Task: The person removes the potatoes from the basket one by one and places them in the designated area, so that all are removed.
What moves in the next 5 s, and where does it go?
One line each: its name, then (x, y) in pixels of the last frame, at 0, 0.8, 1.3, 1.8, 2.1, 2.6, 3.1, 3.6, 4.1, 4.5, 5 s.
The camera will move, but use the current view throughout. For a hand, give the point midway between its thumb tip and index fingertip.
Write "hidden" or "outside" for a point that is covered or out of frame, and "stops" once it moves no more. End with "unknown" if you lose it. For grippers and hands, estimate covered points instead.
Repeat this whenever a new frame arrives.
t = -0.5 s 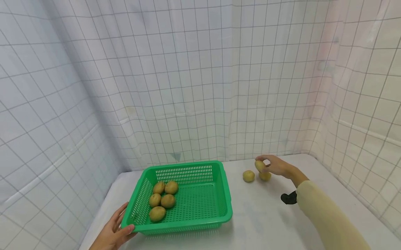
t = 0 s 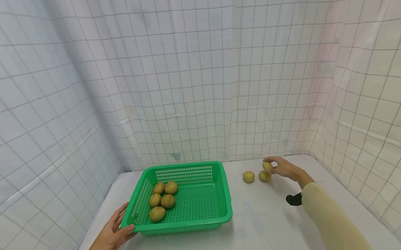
oval yellow potato: (268, 167) (279, 173) (280, 176) stops
right hand: (259, 167) (270, 173) (272, 176) (271, 176) (272, 175) (272, 171) (267, 169) (261, 167) (255, 167) (247, 166) (240, 166)

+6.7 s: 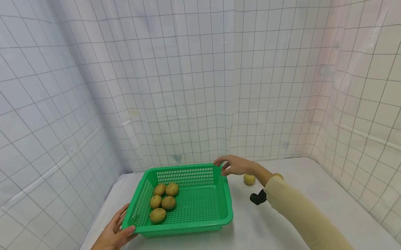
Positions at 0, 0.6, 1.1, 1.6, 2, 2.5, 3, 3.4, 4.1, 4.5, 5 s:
brownish yellow potato: (169, 203) (169, 203) (169, 203) (169, 203) (169, 203) (169, 203) (170, 204) (172, 204) (174, 196) (179, 191) (187, 185)
right hand: (211, 169) (196, 175) (184, 179) (174, 184) (166, 190) (163, 203) (164, 201) (163, 203) (165, 196) (169, 192) (177, 186)

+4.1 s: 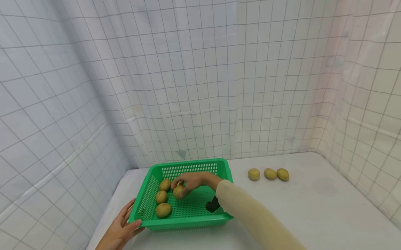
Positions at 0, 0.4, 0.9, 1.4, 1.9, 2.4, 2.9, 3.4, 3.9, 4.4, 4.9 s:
brownish yellow potato: (179, 192) (184, 187) (192, 181) (200, 177) (209, 173) (216, 169) (226, 165) (242, 163) (259, 162) (276, 164) (288, 165)
right hand: (170, 192) (174, 188) (182, 183) (191, 178) (200, 174) (208, 170) (217, 166) (232, 163) (249, 162) (265, 164) (278, 165)

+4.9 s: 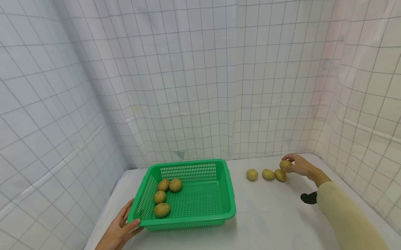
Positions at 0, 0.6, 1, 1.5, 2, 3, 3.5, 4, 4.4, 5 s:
brownish yellow potato: (286, 165) (295, 171) (295, 174) stops
right hand: (276, 165) (285, 170) (286, 172) (286, 171) (287, 171) (284, 166) (276, 163) (262, 162) (248, 164) (233, 163)

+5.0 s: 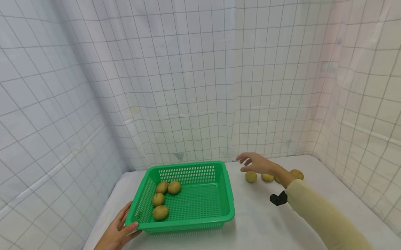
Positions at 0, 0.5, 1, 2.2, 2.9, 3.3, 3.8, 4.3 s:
right hand: (232, 165) (219, 164) (202, 165) (180, 179) (169, 185) (169, 186) (170, 187) (173, 186)

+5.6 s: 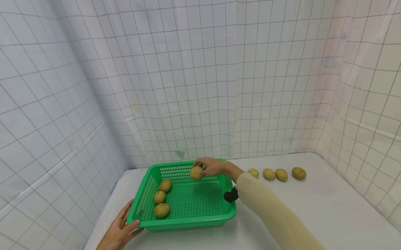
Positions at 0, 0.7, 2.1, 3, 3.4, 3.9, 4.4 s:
round yellow potato: (197, 174) (205, 171) (219, 169) (239, 170) (252, 179) (258, 192) (260, 193)
right hand: (189, 172) (197, 170) (212, 167) (232, 168) (245, 178) (251, 189) (254, 190)

